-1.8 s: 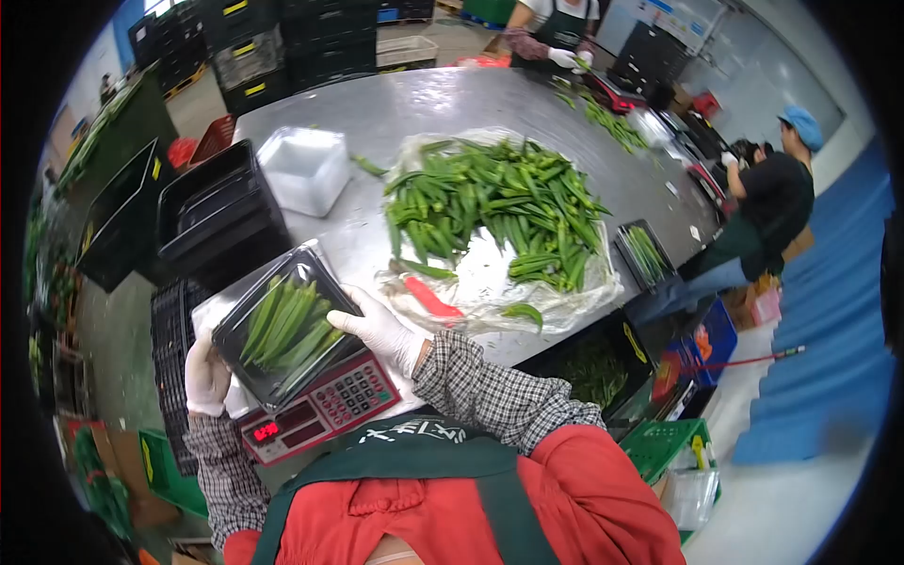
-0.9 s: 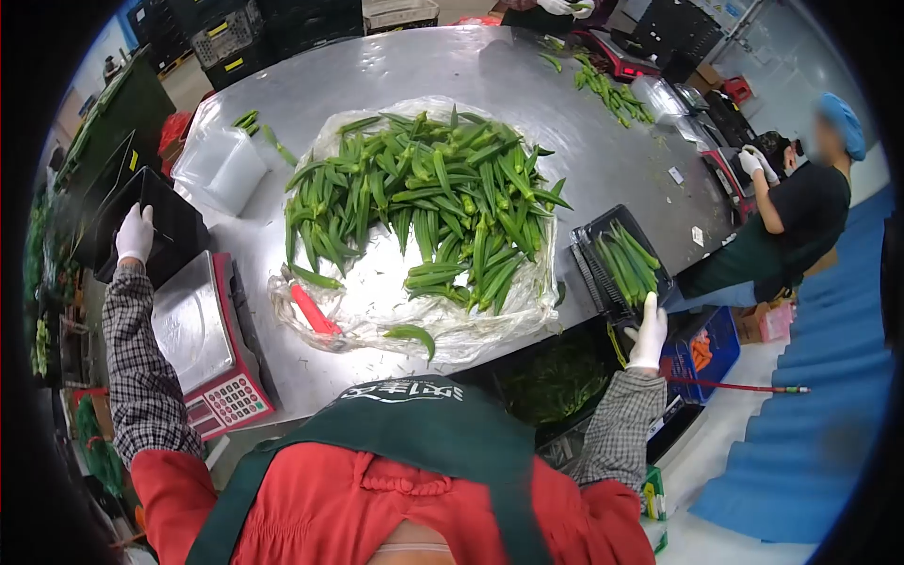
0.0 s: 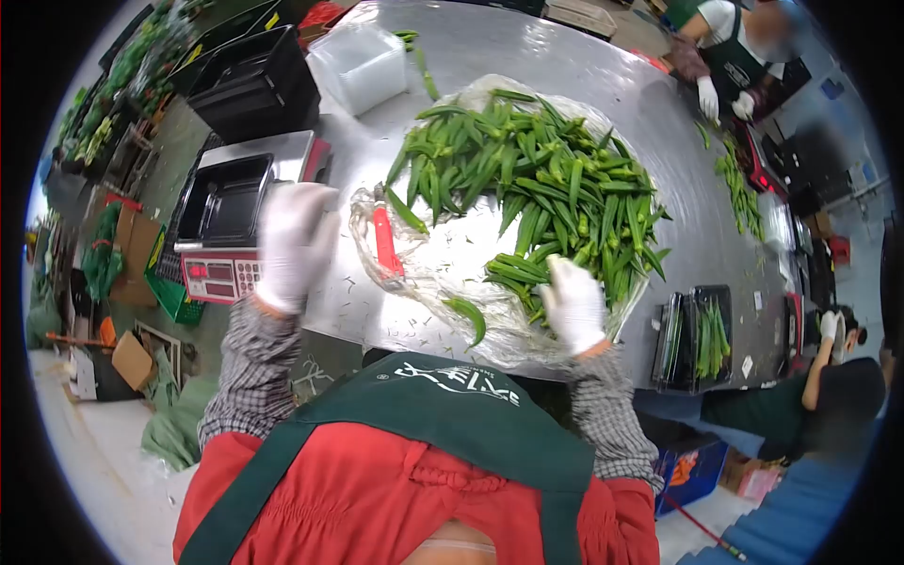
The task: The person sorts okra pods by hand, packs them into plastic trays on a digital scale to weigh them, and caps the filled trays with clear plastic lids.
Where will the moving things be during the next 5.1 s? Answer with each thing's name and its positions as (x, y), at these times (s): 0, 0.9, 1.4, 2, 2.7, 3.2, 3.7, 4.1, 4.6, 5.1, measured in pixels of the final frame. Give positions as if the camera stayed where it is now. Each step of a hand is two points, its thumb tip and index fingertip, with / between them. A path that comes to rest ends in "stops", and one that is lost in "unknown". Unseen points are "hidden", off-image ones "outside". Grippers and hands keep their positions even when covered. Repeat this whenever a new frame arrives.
bunch of okra pods: hidden (474, 275) (476, 287) (480, 277) (503, 266) (507, 266) (529, 265) (494, 238) (513, 255) (482, 251)
left hand: (337, 218)/(330, 194) (481, 264)/(489, 259) (476, 256)/(483, 258) (478, 252)/(486, 250) (501, 244)/(516, 237) (502, 248)/(514, 237) (528, 261)/(536, 256) (500, 230)/(504, 216) (523, 260)/(523, 241) (483, 244)/(490, 229)
right hand: (547, 287)/(554, 260) (488, 302)/(493, 281) (504, 291)/(518, 274) (529, 290)/(529, 268) (605, 249)/(589, 245) (610, 287)/(617, 280) (528, 299)/(532, 281) (662, 241)/(668, 229) (591, 200)/(589, 193) (633, 220)/(639, 213)

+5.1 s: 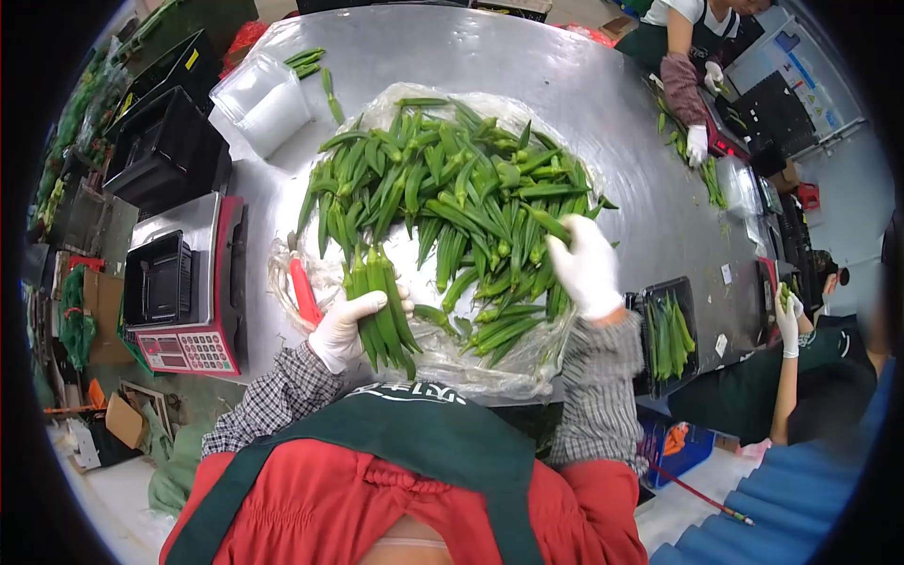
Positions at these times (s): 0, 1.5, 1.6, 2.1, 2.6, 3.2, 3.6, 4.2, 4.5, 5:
bunch of okra pods: (379, 308) (276, 286) (170, 260) (168, 257) (162, 272) stops
long okra pod: hidden (429, 301) (391, 296) (250, 290) (136, 240) (161, 263) stops
small curved okra pod: hidden hidden hidden hidden hidden hidden hidden (413, 304) (359, 283) (347, 279)
left hand: (380, 299)/(390, 276) (252, 301)/(270, 253) (157, 287)/(154, 238) (143, 272)/(134, 233) (123, 269)/(125, 241) (83, 280)/(82, 266) (84, 297)/(85, 285) (228, 312)/(232, 303) (265, 301)/(283, 303) (309, 282)/(327, 280)
right hand: (554, 236)/(562, 225) (430, 348)/(410, 343) (382, 347)/(374, 343) (239, 341)/(240, 337) (200, 329)/(206, 306) (264, 316)/(269, 307) (421, 306)/(437, 291) (422, 308)/(427, 302) (357, 269)/(359, 268) (345, 269)/(343, 258)

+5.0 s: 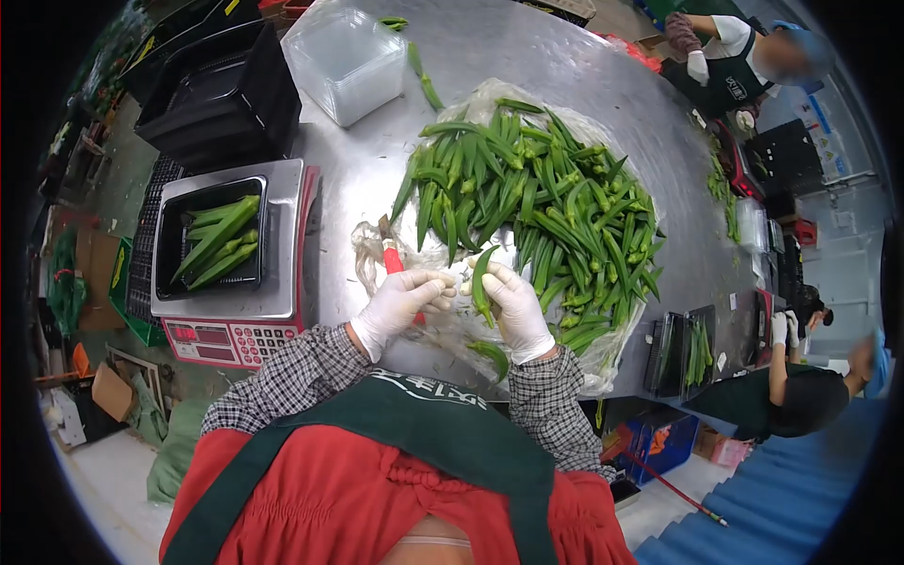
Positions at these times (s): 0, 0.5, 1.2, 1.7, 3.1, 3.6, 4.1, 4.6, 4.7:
small curved okra pod: (480, 284) (425, 271) (404, 289) (434, 290) (419, 346) (381, 321) (427, 335) (460, 352) (462, 355)
thick okra pod: hidden hidden (508, 249) (472, 305) (455, 346) (408, 318) (456, 333) (490, 358) (491, 359)
green okra pod: hidden hidden (529, 250) (501, 297) (491, 337) (517, 284) (511, 292) stops
left hand: (439, 284)/(452, 282) (412, 261)/(429, 263) (415, 274)/(434, 275) (458, 312)/(479, 291) (443, 350)/(452, 353) (395, 317)/(413, 311) (441, 333)/(460, 323) (474, 366)/(496, 348) (477, 367)/(499, 347)
right hand: (484, 275)/(472, 261) (479, 216)/(491, 210) (518, 292)/(502, 264) (498, 351)/(467, 333) (477, 380)/(444, 387) (509, 319)/(510, 315) (494, 349)/(503, 326) (507, 344)/(519, 315) (526, 340)/(516, 318)

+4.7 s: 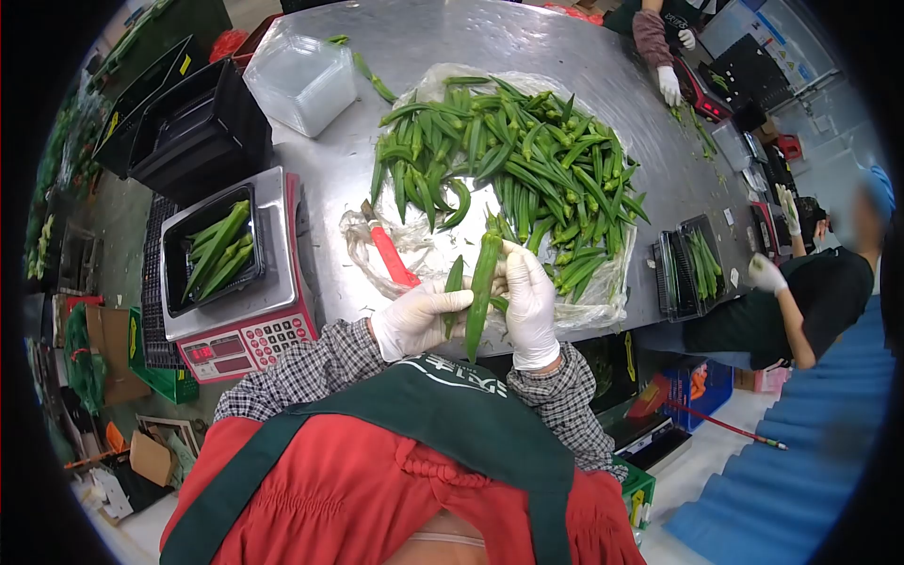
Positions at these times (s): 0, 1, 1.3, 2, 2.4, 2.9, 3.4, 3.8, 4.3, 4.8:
small curved okra pod: (453, 291) (475, 279) (457, 269) (448, 255) (418, 247) (414, 250) (452, 241) (411, 254) (342, 247) (278, 264)
green okra pod: hidden hidden hidden hidden hidden (562, 213) (479, 223) (438, 252) (368, 247) (211, 235)
left hand: (468, 295)/(489, 279) (498, 284)/(507, 285) (483, 266)/(491, 269) (471, 243)/(480, 247) (441, 229)/(450, 231) (435, 232)/(444, 233) (474, 236)/(480, 221) (438, 251)/(440, 239) (369, 246)/(368, 234) (185, 268)/(179, 237)
right hand: (507, 256)/(495, 242) (619, 311)/(621, 301) (575, 276)/(605, 260) (571, 168)/(587, 155) (505, 200)/(507, 158) (565, 218)/(559, 203) (481, 243)/(474, 212) (490, 166)/(516, 126) (501, 154)/(508, 137) (454, 114)/(441, 99)

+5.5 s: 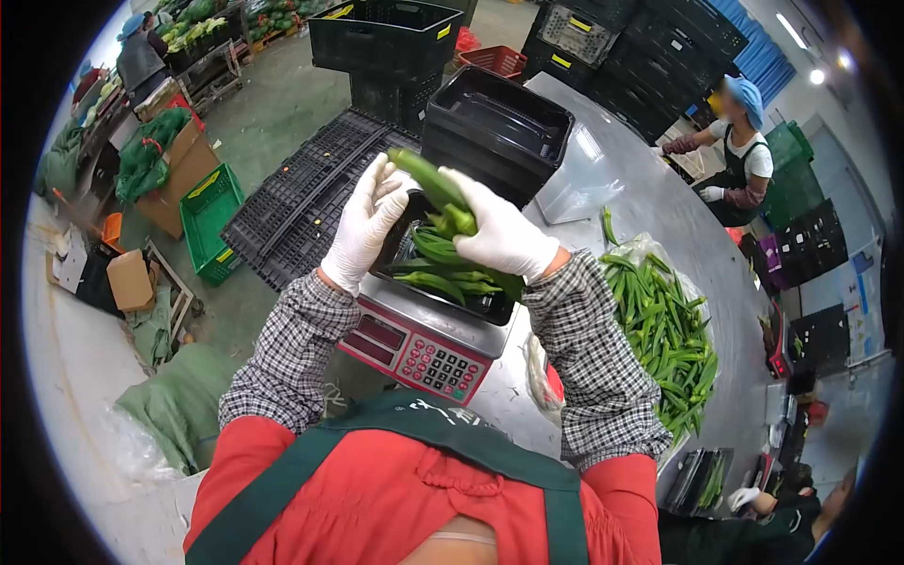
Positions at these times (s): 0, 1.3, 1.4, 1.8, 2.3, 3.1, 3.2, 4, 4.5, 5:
black plastic tray: (445, 268) (453, 256) (448, 258) (463, 250) (450, 255) stops
clear plastic lid: hidden hidden hidden hidden hidden (589, 163) (590, 162) (589, 154) (589, 156) (623, 75)
large okra pod: (431, 184) (460, 283) (458, 284) (455, 274) (580, 316) stops
thick okra pod: (455, 215) (450, 254) stops
left hand: (403, 193)/(385, 157) (399, 209)/(405, 181) (406, 232)/(423, 198) (441, 240)/(455, 209) (380, 176)/(389, 153) (339, 214)/(345, 195) (339, 213)/(346, 195) (355, 205)/(364, 194) (356, 206)/(364, 195) (334, 208)/(342, 192)
right hand: (463, 235)/(448, 172) (508, 314)/(506, 288) (506, 314)/(501, 291) (493, 292)/(492, 275) (630, 339)/(638, 329) (562, 174)/(564, 179) (564, 172)/(564, 179) (565, 172)/(564, 178) (561, 174)/(563, 179) (642, 120)/(643, 118)

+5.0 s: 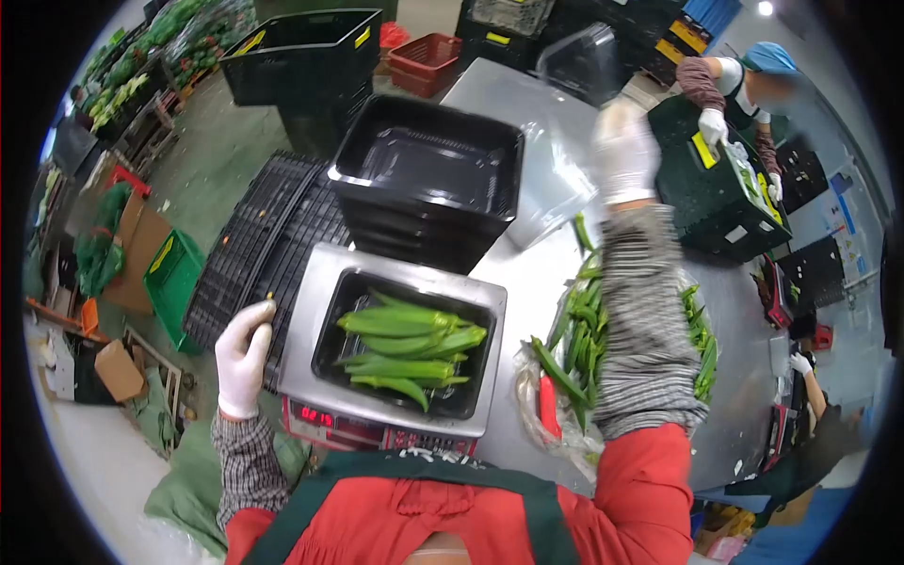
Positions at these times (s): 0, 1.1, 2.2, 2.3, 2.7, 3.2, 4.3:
black plastic tray: (403, 346) (404, 346) (409, 338) (412, 341) (412, 344) (417, 349) (673, 451)
clear plastic lid: (579, 65) (401, 345) (412, 335) (415, 338) (413, 341) (419, 345) (674, 449)
bunch of okra pods: (407, 353) (407, 353) (407, 353) (407, 353) (407, 353) (418, 359) (676, 456)
left hand: (265, 330)/(268, 308) (324, 343)/(322, 320) (340, 256)/(356, 261) (345, 266)/(363, 269) (299, 280)/(309, 277) (325, 390)/(333, 388) (683, 450)/(677, 435)
right hand: (610, 120)/(611, 116) (459, 303)/(465, 289) (461, 301)/(455, 291) (461, 298)/(456, 290) (517, 306)/(521, 280) (489, 399)/(479, 383) (710, 475)/(704, 462)

